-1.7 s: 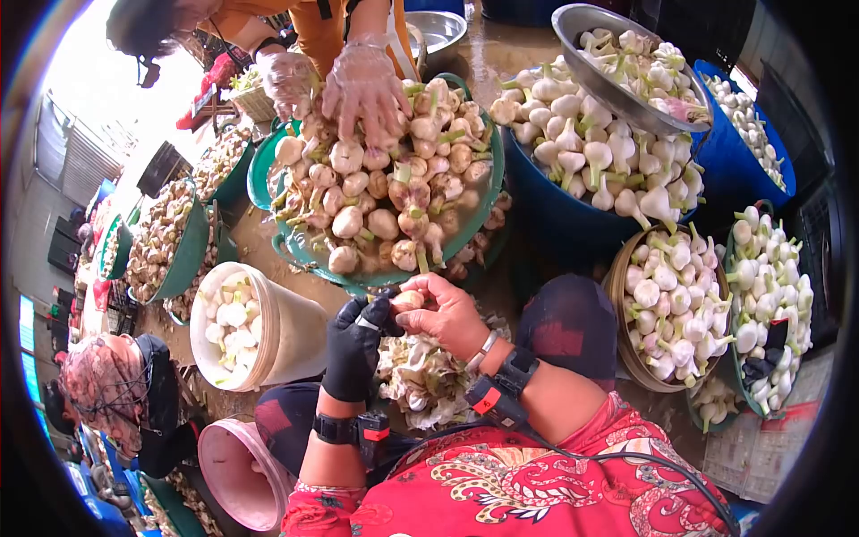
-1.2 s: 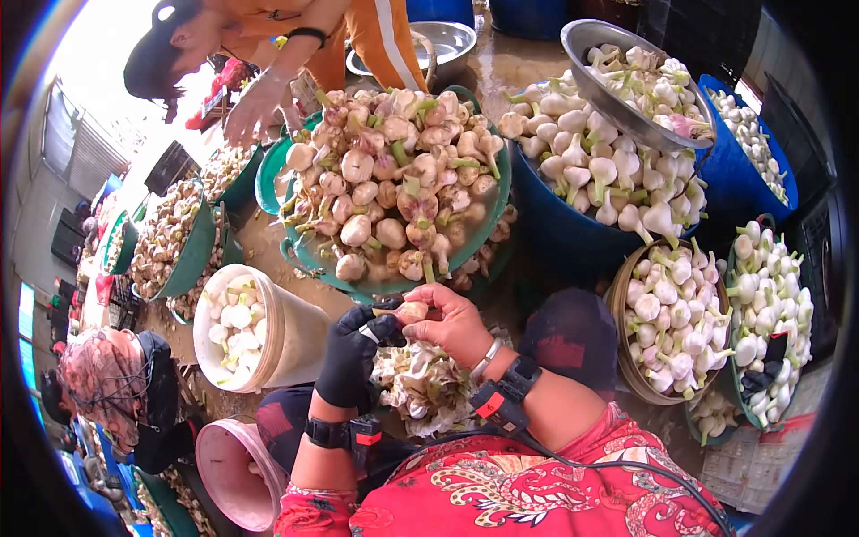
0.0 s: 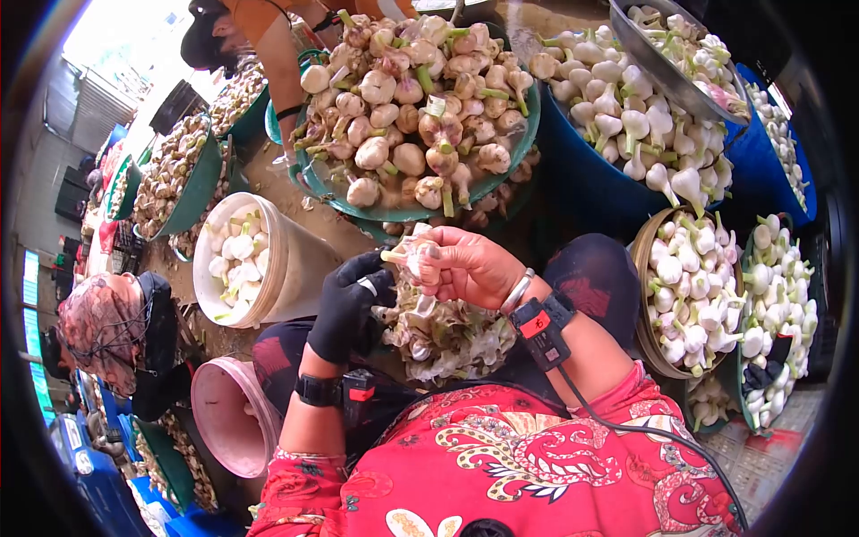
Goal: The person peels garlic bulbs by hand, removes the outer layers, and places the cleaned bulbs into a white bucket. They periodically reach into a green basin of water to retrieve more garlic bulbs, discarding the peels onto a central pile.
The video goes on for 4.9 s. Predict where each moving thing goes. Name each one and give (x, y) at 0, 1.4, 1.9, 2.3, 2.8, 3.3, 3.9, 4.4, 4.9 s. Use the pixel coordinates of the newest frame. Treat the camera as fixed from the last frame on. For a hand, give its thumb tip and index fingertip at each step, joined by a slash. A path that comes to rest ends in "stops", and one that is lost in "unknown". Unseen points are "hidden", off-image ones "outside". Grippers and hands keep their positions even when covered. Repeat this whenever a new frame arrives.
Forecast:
white garlic bulb with green stem: (544, 64) (544, 64) (544, 64) (531, 58) (520, 38) (401, 242) (408, 282) (399, 270) (410, 299)
left hand: (387, 278)/(390, 256) (171, 340)/(173, 335) (204, 347)/(203, 342) (237, 256)/(235, 247) (365, 182)/(367, 159) (378, 261)/(384, 242) (377, 273)/(393, 276) (373, 267)/(385, 269) (390, 263)/(386, 239)
right hand: (430, 247)/(413, 248) (530, 168)/(526, 170) (580, 77)/(584, 66) (538, 72)/(530, 50) (533, 30)/(526, 22) (387, 268)/(385, 225) (412, 276)/(403, 263) (404, 251)/(393, 256) (408, 263)/(388, 288)

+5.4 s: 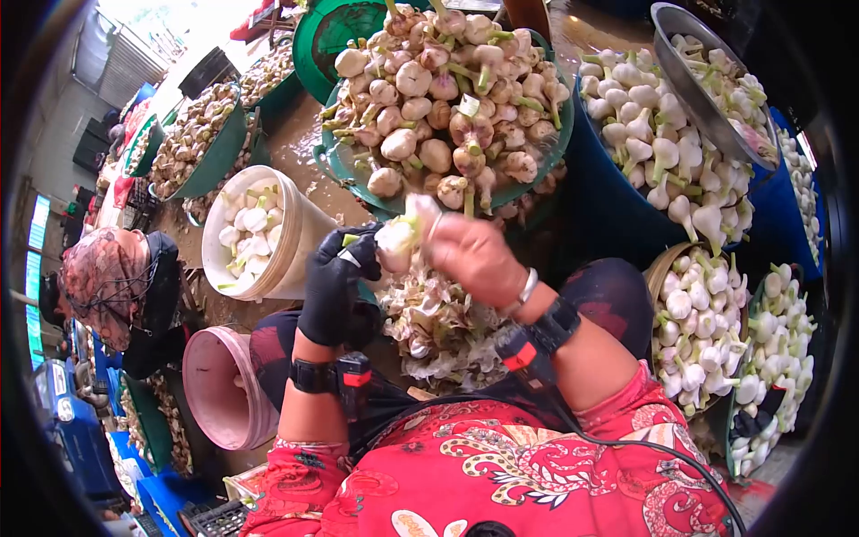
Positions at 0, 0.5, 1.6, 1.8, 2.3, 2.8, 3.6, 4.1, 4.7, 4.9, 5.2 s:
white garlic bulb with green stem: (396, 243) (418, 248) (361, 251) (387, 244) (387, 242) (249, 222) hidden hidden hidden hidden hidden
large purplish garlic bulb: (470, 129) (470, 129) (470, 129) (470, 129) (470, 129) (470, 129) (461, 122) (442, 221) (451, 233) (448, 245) (439, 265)
left hand: (369, 243)/(378, 232) (389, 252)/(394, 229) (364, 265)/(357, 236) (373, 261)/(369, 229) (371, 278)/(371, 237) (241, 240)/(242, 230) (443, 124)/(451, 110) (411, 209)/(420, 199) (419, 231)/(430, 223) (413, 244)/(419, 234) (410, 274)/(418, 238)
right hand: (436, 234)/(432, 243) (430, 265)/(433, 230) (458, 232)/(456, 209) (419, 271)/(410, 210) (444, 248)/(433, 243) (448, 223)/(448, 229) (498, 193)/(501, 180) (436, 249)/(445, 187) (461, 227)/(446, 205) (469, 226)/(431, 237) (450, 255)/(431, 250)

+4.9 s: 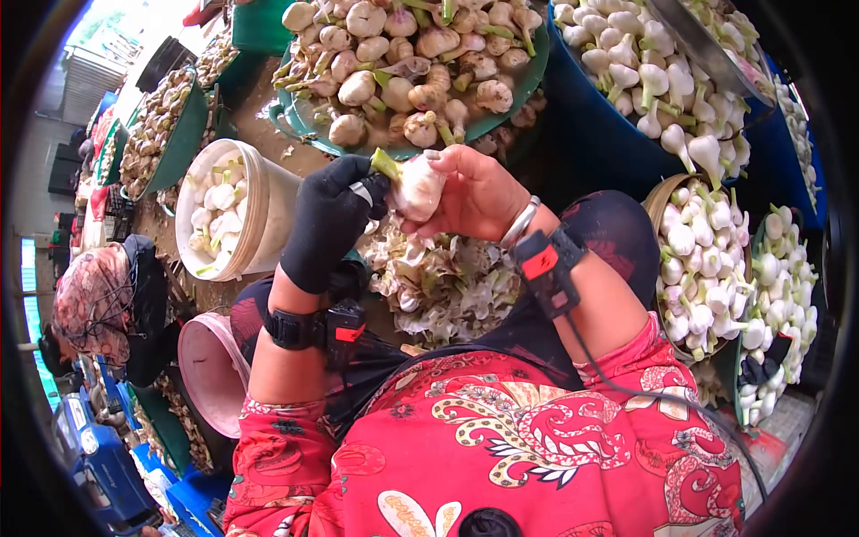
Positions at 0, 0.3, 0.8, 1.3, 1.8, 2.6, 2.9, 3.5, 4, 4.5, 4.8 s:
large purplish garlic bulb: (417, 187) (408, 207) (353, 198) (395, 210) (306, 191) hidden hidden hidden hidden hidden hidden
brownish garlic bulb with short stem: (421, 129) (421, 129) (421, 129) (421, 129) (421, 129) (421, 129) (421, 129) (392, 122) (418, 168) (417, 175) (416, 180)
left hand: (376, 189)/(383, 178) (375, 224)/(380, 182) (333, 203)/(342, 193) (382, 220)/(374, 192) (312, 211)/(299, 191) (384, 169)/(389, 141) (399, 112)/(396, 107) (371, 115)/(376, 109) (381, 166)/(390, 154) (378, 175)/(393, 177) (385, 184)/(396, 183)
right hand: (436, 160)/(395, 178) (416, 195)/(396, 193) (400, 264)/(388, 258) (408, 214)/(403, 202) (445, 218)/(445, 213) (441, 155)/(447, 159) (458, 137)/(463, 140) (420, 164)/(432, 121) (405, 188)/(406, 142) (416, 171)/(402, 151) (413, 170)/(406, 153)

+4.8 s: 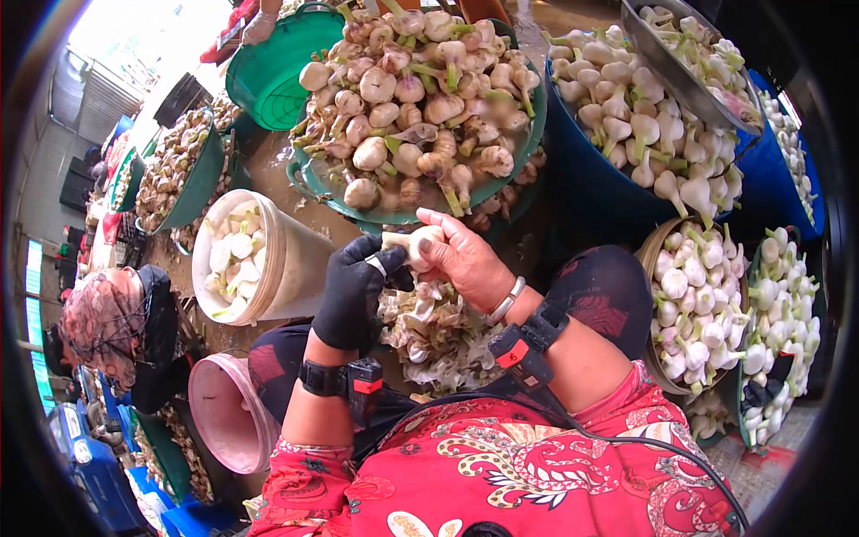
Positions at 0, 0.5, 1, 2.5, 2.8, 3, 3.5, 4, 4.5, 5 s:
brownish garlic bulb with short stem: (425, 247) (423, 272) (353, 243) (378, 261) (249, 257) hidden hidden hidden hidden hidden
garlic bulb with long green stem: (435, 162) (435, 162) (435, 162) (435, 162) (435, 162) (435, 162) (440, 154) (434, 224) (433, 219) (434, 282)
left hand: (398, 252)/(408, 250) (391, 279)/(397, 250) (345, 257)/(347, 241) (357, 291)/(367, 264) (238, 276)/(237, 257) (268, 247)/(271, 227) (439, 171)/(446, 160) (410, 217)/(415, 207) (407, 219)/(419, 204) (418, 253)/(416, 240)
right hand: (423, 240)/(416, 221) (425, 249)/(411, 262) (417, 324)/(413, 313) (409, 265)/(405, 255) (426, 282)/(412, 280) (431, 288)/(429, 286) (469, 209)/(468, 198) (421, 247)/(429, 205) (422, 243)/(428, 198) (426, 245)/(421, 273)

